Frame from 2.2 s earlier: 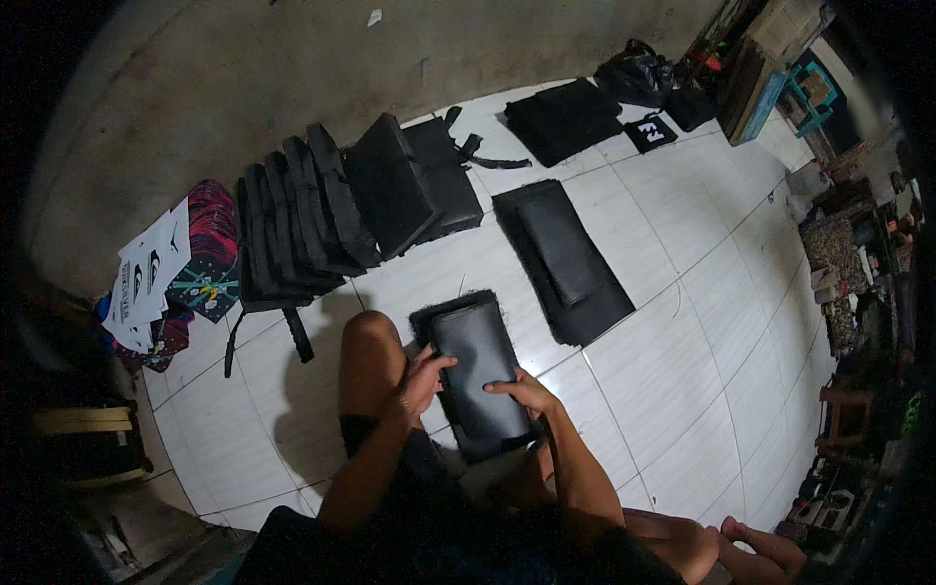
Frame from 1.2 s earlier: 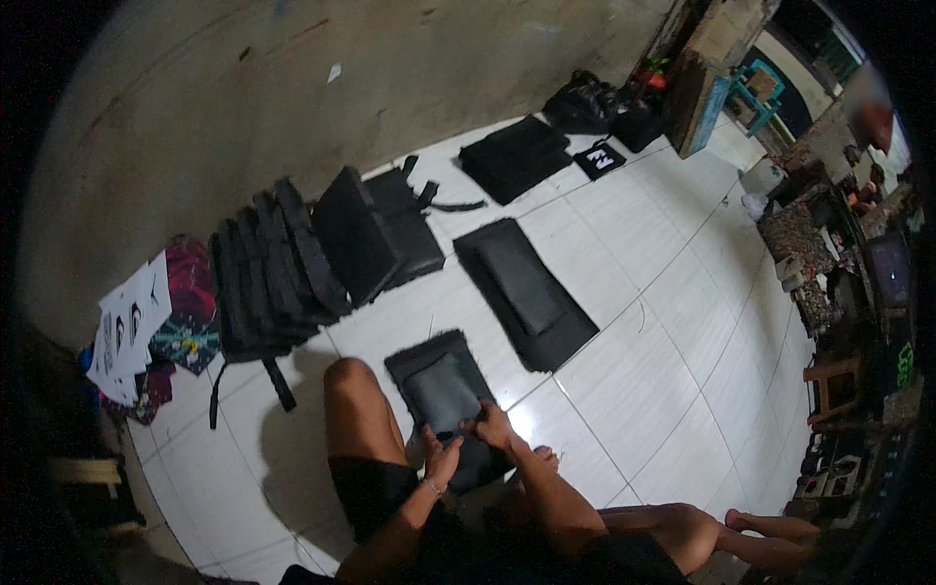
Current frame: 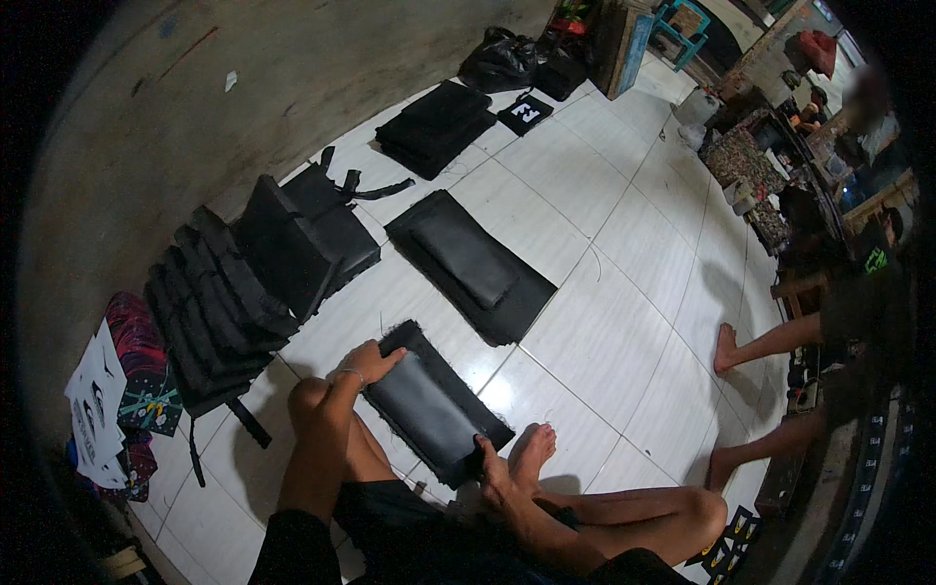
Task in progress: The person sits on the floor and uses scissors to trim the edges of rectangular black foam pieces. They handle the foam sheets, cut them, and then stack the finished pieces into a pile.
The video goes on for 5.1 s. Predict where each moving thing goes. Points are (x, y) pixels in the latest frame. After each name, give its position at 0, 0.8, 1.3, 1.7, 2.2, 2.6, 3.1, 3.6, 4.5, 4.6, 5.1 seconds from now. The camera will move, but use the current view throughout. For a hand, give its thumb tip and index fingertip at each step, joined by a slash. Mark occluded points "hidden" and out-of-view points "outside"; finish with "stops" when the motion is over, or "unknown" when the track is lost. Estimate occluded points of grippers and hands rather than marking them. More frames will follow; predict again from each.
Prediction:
stack of black sheets with frayed edges: (434, 405) (429, 404) (429, 404) (429, 404) (429, 404) (424, 404) (433, 406) (445, 407) (425, 407) (428, 407) (459, 347)
stack of black rectangular sheets: (469, 266) (473, 257) (472, 249) (478, 249) (470, 258) stops
left hand: (401, 351)/(372, 352) (432, 246)/(412, 225) (443, 228)/(417, 218) (434, 226)/(409, 217) (415, 245)/(394, 227) (393, 354)/(361, 344) (406, 383)/(372, 355) (418, 385)/(389, 357) (392, 384)/(380, 376) (392, 385)/(380, 376) (414, 358)/(407, 354)
right hand: (490, 433)/(504, 445) (526, 315)/(520, 323) (504, 309)/(515, 309) (506, 301)/(513, 310) (505, 345)/(519, 345) (464, 416)/(482, 411) (459, 410)/(482, 411) (517, 443)/(551, 429) (457, 446)/(477, 439) (469, 443)/(489, 435) (513, 345)/(519, 332)

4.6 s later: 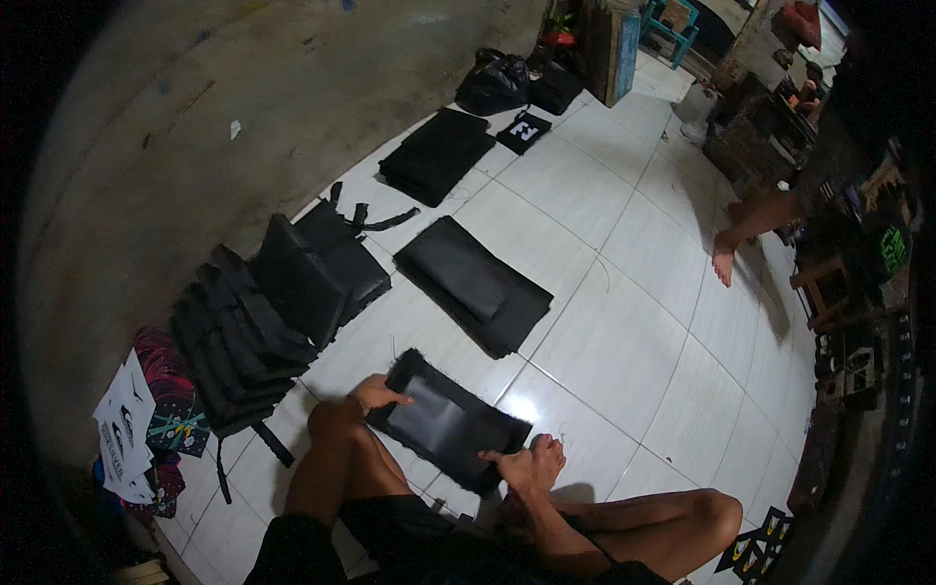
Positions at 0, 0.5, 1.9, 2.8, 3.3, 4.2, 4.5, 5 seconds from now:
stack of black sheets with frayed edges: (448, 424) (472, 365) (471, 283) (474, 281) (474, 281) (470, 282) (469, 282) (473, 274)
left hand: (413, 403)/(403, 396) (430, 377)/(424, 374) (419, 333)/(422, 338) (406, 342)/(406, 346) (421, 354)/(424, 357) (435, 326)/(438, 334) (428, 334)/(432, 340) (435, 318)/(439, 320)
right hand: (490, 458)/(509, 450) (526, 361)/(533, 347) (502, 226)/(507, 246) (554, 258)/(562, 260) (546, 310)/(545, 322) (518, 242)/(530, 258) (513, 238)/(526, 258) (511, 241)/(514, 253)

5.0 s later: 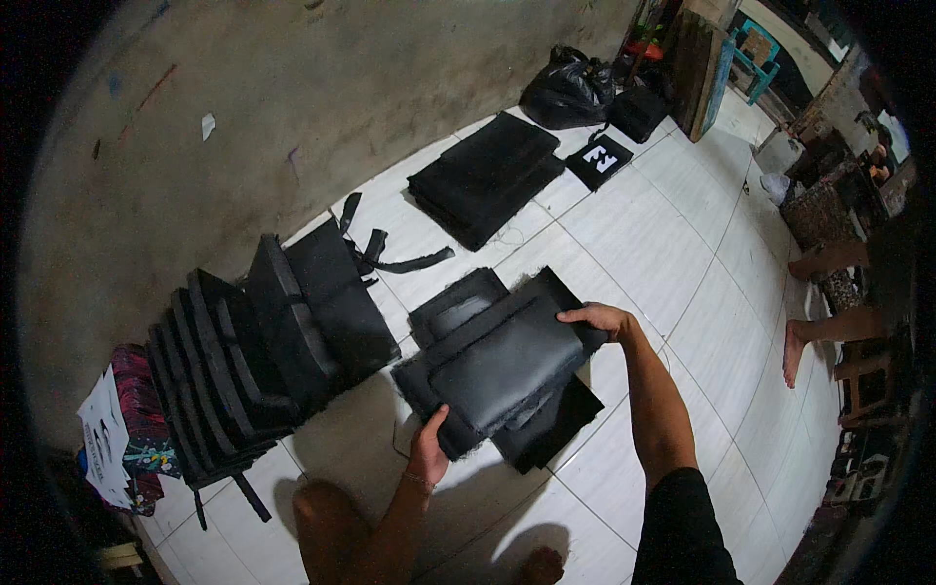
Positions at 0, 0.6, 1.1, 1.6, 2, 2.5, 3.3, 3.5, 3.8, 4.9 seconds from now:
stack of black sheets with frayed edges: (500, 361) (505, 362) (515, 349) (503, 352) (509, 353) (507, 355) (513, 334) (514, 332) (511, 331) (504, 333)
stack of black rectangular sheets: (546, 421) (546, 421) (546, 421) (546, 421) (546, 421) (546, 421) (499, 387) (508, 388) (505, 387) (479, 384)
left hand: (442, 406)/(449, 400) (441, 415)/(437, 395) (451, 287)/(448, 290) (457, 293)/(459, 296) (458, 287)/(453, 289) (429, 275)/(415, 278) (463, 349)/(478, 367) (461, 357)/(470, 381) (460, 352)/(468, 376) (524, 412)/(523, 410)
right hand: (558, 317)/(557, 325) (569, 330)/(567, 321) (577, 398)/(579, 392) (552, 412)/(558, 406) (552, 412)/(557, 406) (571, 429)/(562, 436) (601, 374)/(571, 396) (604, 356)/(578, 379) (599, 366)/(576, 389) (581, 422)/(542, 419)

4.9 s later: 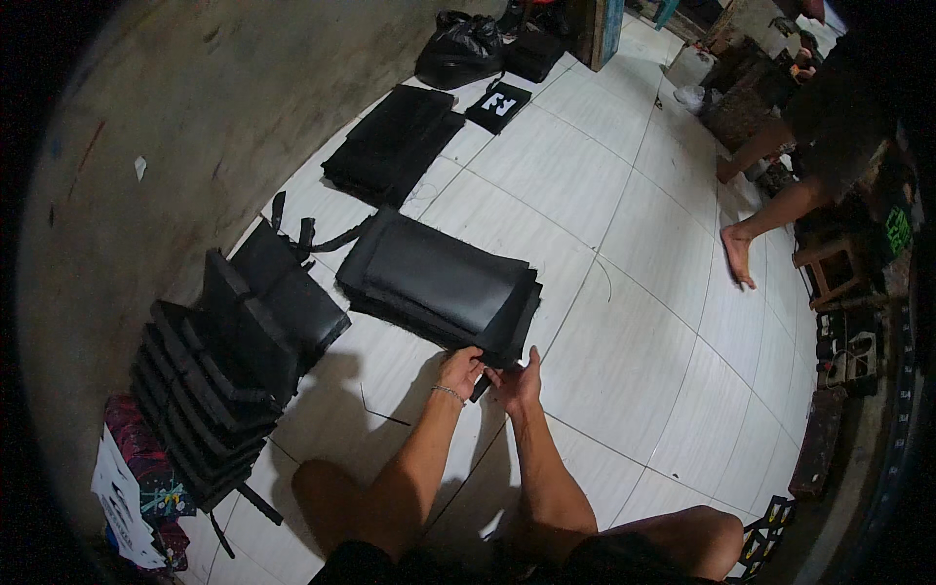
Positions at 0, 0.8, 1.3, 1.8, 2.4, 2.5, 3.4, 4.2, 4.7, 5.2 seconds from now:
stack of black sheets with frayed edges: (439, 278) (439, 278) (438, 288) (440, 285) (441, 288) (435, 289) (453, 268) (469, 199) (458, 201) (470, 189)
strap-tied bundle of black sheets: (292, 292) (292, 292) (292, 292) (292, 292) (292, 292) (292, 292) (292, 292) (292, 292) (292, 292) (275, 281)
left hand: (477, 349)/(476, 348) (327, 238)/(334, 260) (360, 226)/(375, 243) (364, 223)/(371, 244) (363, 227)/(372, 252) (358, 229)/(366, 255) (360, 257)/(381, 257) (424, 225)/(439, 259) (428, 237)/(436, 263) (283, 502)/(288, 491)
right hand: (534, 346)/(498, 354) (552, 305)/(509, 329) (550, 294)/(518, 315) (545, 291)/(514, 301) (526, 293)/(508, 312) (521, 292)/(507, 311) (512, 248)/(515, 259) (490, 141)/(494, 153) (484, 146)/(487, 130) (305, 286)/(330, 286)

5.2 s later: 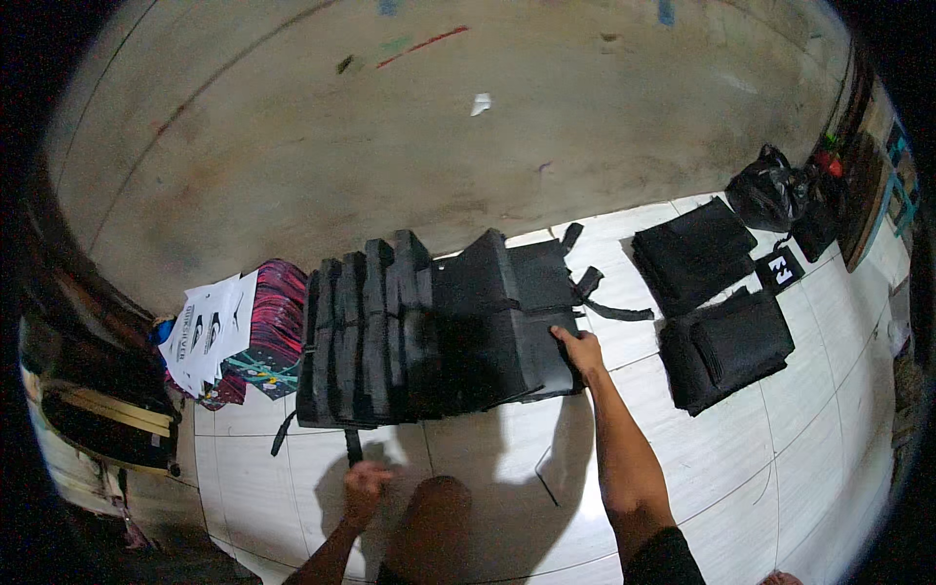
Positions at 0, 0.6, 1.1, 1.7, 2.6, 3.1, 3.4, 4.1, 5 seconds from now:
strap-tied bundle of black sheets: (544, 313) (527, 295) (542, 307) (568, 317) (477, 577) (476, 583) (477, 558) stops
left hand: (375, 470)/(385, 464) (319, 451)/(306, 465) (314, 467)/(299, 480) (330, 468)/(319, 472) (349, 469)/(359, 480) (390, 499)/(395, 502) (464, 539)/(463, 537) (460, 558)/(474, 543) outside
right hand: (554, 329)/(569, 341) (539, 341)/(570, 335) (550, 337)/(556, 338) (605, 386)/(624, 374) outside outside outside outside outside

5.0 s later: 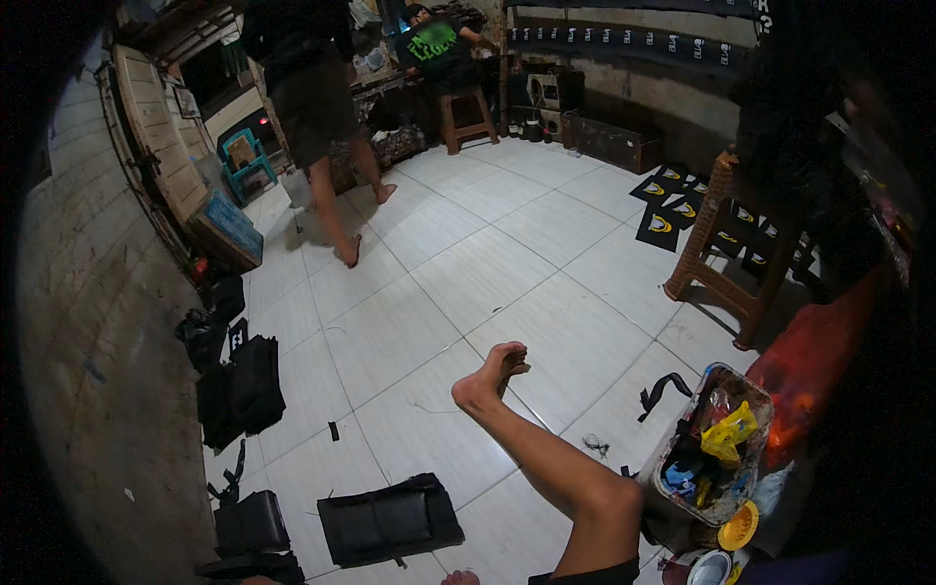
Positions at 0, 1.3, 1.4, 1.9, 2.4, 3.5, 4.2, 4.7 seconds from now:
strap-tied bundle of black sheets: (390, 521) (390, 521) (391, 520) (393, 516) (395, 513) (395, 515) (427, 530) (430, 528)
red-handled scissors: hidden hidden hidden hidden hidden (477, 518) (482, 546) (516, 538)
left hand: (491, 565)/(483, 542) (473, 356)/(481, 365) (498, 345)/(505, 356) (431, 399)/(430, 393) (381, 509)/(369, 501) (406, 510)/(400, 514) (443, 529)/(444, 539) (425, 552)/(431, 561)
right hand: (521, 370)/(518, 357) (512, 369)/(522, 358) (516, 375)/(528, 366) (734, 465)/(732, 417) unknown

